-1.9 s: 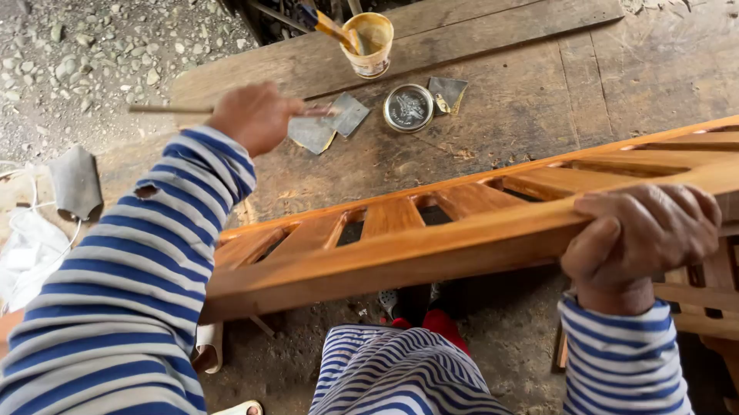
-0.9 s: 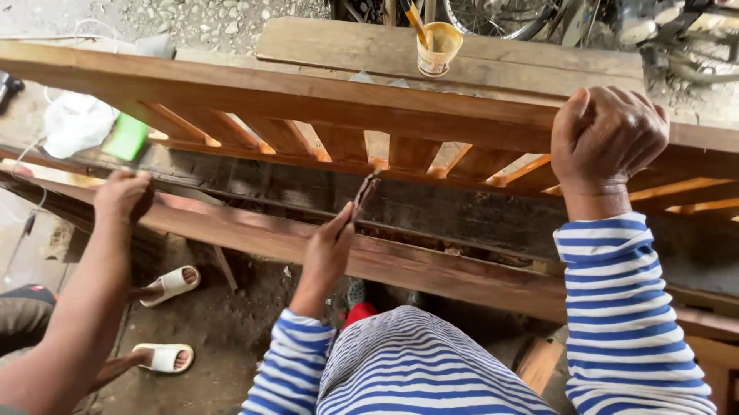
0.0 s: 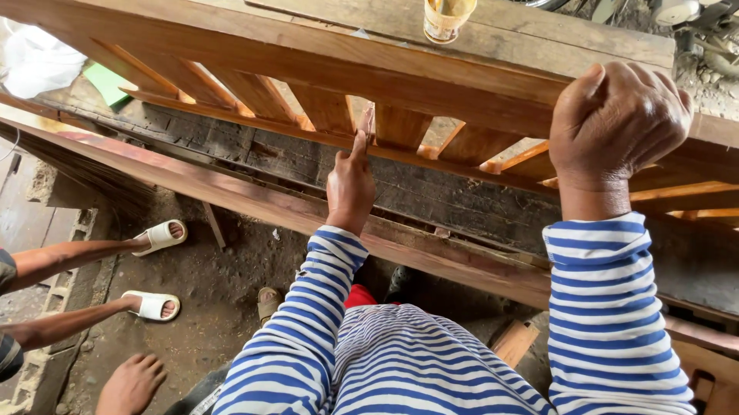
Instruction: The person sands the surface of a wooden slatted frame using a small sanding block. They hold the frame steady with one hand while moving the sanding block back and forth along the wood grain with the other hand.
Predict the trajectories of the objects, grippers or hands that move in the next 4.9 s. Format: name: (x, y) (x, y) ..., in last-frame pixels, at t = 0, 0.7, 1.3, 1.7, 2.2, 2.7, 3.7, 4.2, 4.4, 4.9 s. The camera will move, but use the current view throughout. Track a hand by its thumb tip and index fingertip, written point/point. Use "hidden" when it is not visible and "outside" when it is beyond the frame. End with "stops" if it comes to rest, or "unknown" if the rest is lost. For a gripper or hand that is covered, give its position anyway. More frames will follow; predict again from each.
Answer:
wooden slatted frame: (406, 110) (406, 113) (411, 113) (411, 114) (416, 105) (417, 96) (418, 88) (418, 94) (419, 94) (421, 106)
sandpaper-wrapped sanding stick: (364, 136) (366, 133) (366, 136) (357, 155) (371, 169) (368, 135) (367, 163) (362, 137) (373, 141) (370, 140)
left hand: (364, 164)/(361, 132) (367, 151)/(370, 124) (366, 155)/(368, 124) (359, 177)/(366, 141) (373, 153)/(376, 136) (367, 151)/(369, 123) (367, 162)/(376, 145) (360, 163)/(367, 127) (370, 166)/(375, 124) (372, 151)/(377, 125)
right hand: (606, 63)/(594, 114) (604, 75)/(602, 116) (609, 68)/(606, 112) (610, 64)/(603, 110) (612, 53)/(598, 106) (613, 45)/(606, 100) (619, 46)/(597, 96) (613, 57)/(600, 101) (613, 52)/(599, 96) (610, 64)/(598, 105)

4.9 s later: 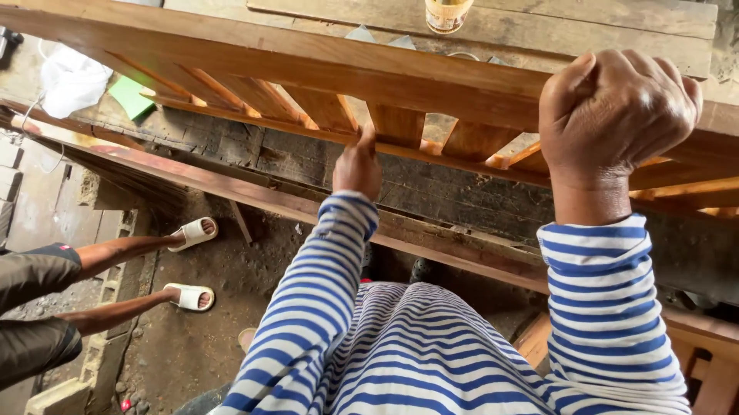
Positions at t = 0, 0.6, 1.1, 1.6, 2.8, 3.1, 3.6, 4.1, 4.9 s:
sandpaper-wrapped sanding stick: (366, 136) (369, 145) (366, 143) (366, 140) (367, 131) (367, 156) (369, 158) (367, 142) (364, 139)
left hand: (368, 148)/(373, 121) (369, 165)/(370, 131) (367, 165)/(370, 132) (368, 158)/(368, 127) (370, 138)/(373, 135) (367, 177)/(364, 149) (367, 186)/(369, 139) (372, 167)/(367, 127) (368, 155)/(365, 125)
right hand: (597, 52)/(588, 97) (601, 49)/(595, 90) (609, 46)/(594, 98) (604, 51)/(594, 104) (497, 99)/(595, 103) (490, 99)/(595, 104) (492, 103)/(597, 106) (497, 101)/(597, 102) (498, 96)/(598, 97)

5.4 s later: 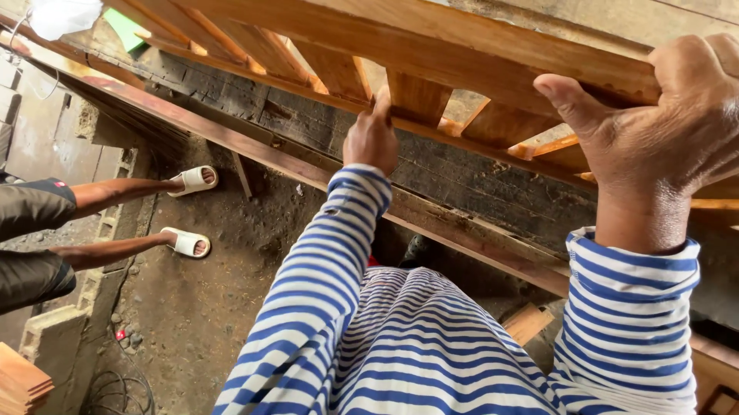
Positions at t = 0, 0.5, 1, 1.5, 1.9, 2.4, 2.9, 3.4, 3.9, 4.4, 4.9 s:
wooden slatted frame: (421, 81) (427, 73) (428, 70) (424, 73) (428, 68) (431, 55) (436, 49) (360, 15) (344, 17) (344, 25) (337, 24)
sandpaper-wrapped sanding stick: (380, 104) (350, 179) (387, 91) (378, 93) (386, 115) (391, 107) (380, 86) (297, 125) (310, 55) (310, 68) (298, 144)
left hand: (384, 121)/(384, 92) (346, 208)/(348, 203) (386, 108)/(391, 94) (378, 122)/(384, 82) (386, 137)/(385, 106) (395, 121)/(390, 98) (372, 113)/(377, 85) (298, 147)/(295, 123) (305, 79)/(316, 35) (305, 91)/(319, 44) (290, 169)/(296, 139)
right hand: (536, 83)/(654, 100) (537, 87)/(659, 109) (540, 80)/(665, 107) (534, 84)/(656, 107) (547, 75)/(660, 96) (560, 59)/(666, 91) (567, 63)/(673, 96) (555, 38)/(622, 43) (457, 41)/(553, 56) (454, 43)/(555, 56) (442, 45)/(554, 71)

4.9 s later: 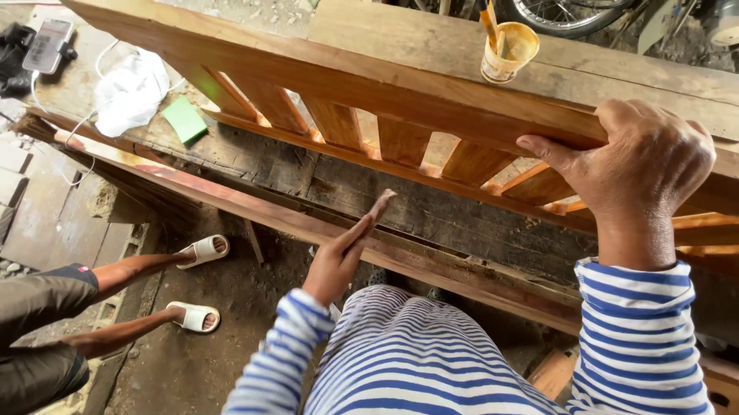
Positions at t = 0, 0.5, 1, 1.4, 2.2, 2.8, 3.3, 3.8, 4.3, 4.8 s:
wooden slatted frame: (406, 121) (404, 122) (388, 130) (388, 130) (388, 130) (380, 111) (378, 111) (370, 114) stops
sandpaper-wrapped sanding stick: (369, 219) (361, 26) (381, 17) (352, 37) (378, 25) (417, 39) (440, 16) (404, 33) (369, 167) (339, 220)
left hand: (365, 242)/(366, 214) (353, 78)/(341, 29) (370, 48)/outside (362, 48)/(363, 19) (366, 49)/outside (323, 26)/(304, 56) (318, 31)/(305, 61) (314, 35)/(304, 66) stops
right hand: (511, 138)/(613, 157) (520, 135)/(592, 141) (418, 76)/(445, 91) (345, 32)/(366, 73) outside/(364, 24) outside outside outside/(450, 4) (353, 198)/(363, 184) (331, 227)/(329, 221)

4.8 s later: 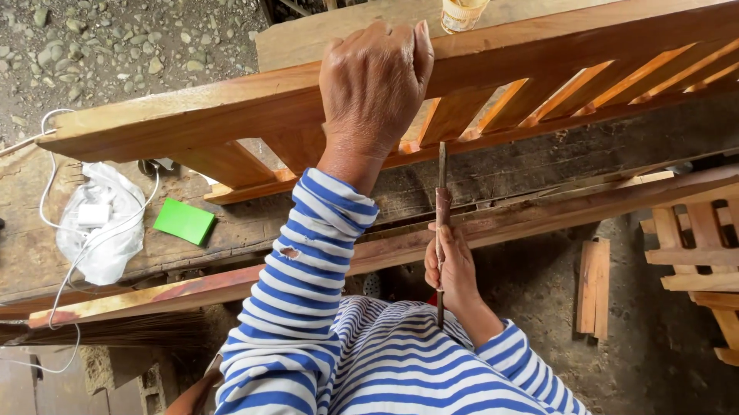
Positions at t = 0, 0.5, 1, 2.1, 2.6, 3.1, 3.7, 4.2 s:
sandpaper-wrapped sanding stick: (442, 219) (418, 241) (437, 220) (415, 170) (463, 250) (457, 240) (424, 212) (420, 198)
left hand: (421, 27)/(402, 69) (423, 37)/(408, 74) (422, 42)/(407, 78) (413, 38)/(404, 74) (435, 43)/(407, 74) (462, 65)/(407, 89) (466, 71)/(410, 70) (464, 76)/(411, 71)
right hand: (443, 228)/(428, 227) (429, 257)/(417, 268) (441, 245)/(448, 214) (419, 173)/(413, 155) (471, 275)/(464, 253) (469, 269)/(462, 241) (436, 247)/(429, 217) (435, 226)/(425, 193)

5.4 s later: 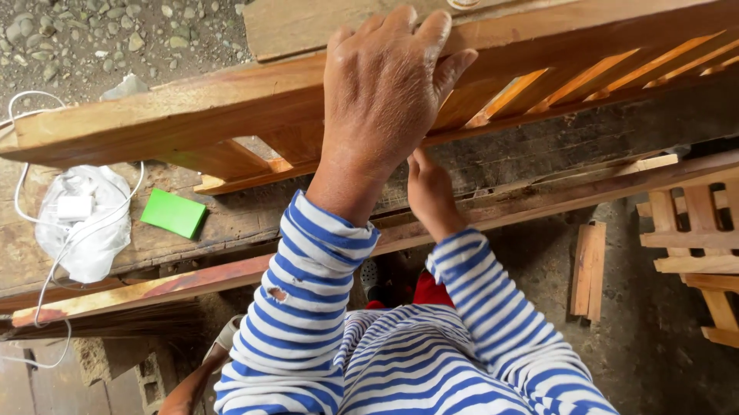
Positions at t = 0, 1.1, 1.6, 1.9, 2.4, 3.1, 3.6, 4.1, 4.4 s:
wooden slatted frame: (473, 83) (472, 85) (467, 91) (474, 78) (475, 81) (481, 81) (473, 90) (484, 90) (500, 86)
sandpaper-wrapped sanding stick: (416, 152) (417, 153) (420, 154) (423, 154) (420, 148) (418, 172) (419, 139) (492, 225) (679, 93)
left hand: (469, 52)/(431, 49) (472, 46)/(436, 33) (474, 51)/(439, 28) (469, 27)/(433, 17) (469, 41)/(427, 48) (475, 40)/(429, 53) (471, 49)/(434, 32) (475, 38)/(454, 0) (479, 23)/outside
right hand: (414, 156)/(407, 146) (413, 155)/(406, 149) (411, 148)/(409, 147) (435, 175)/(431, 150) (437, 176)/(424, 144) (414, 147)/(410, 130) (418, 151)/(413, 135) (507, 230)/(483, 186) (698, 91)/(615, 61)

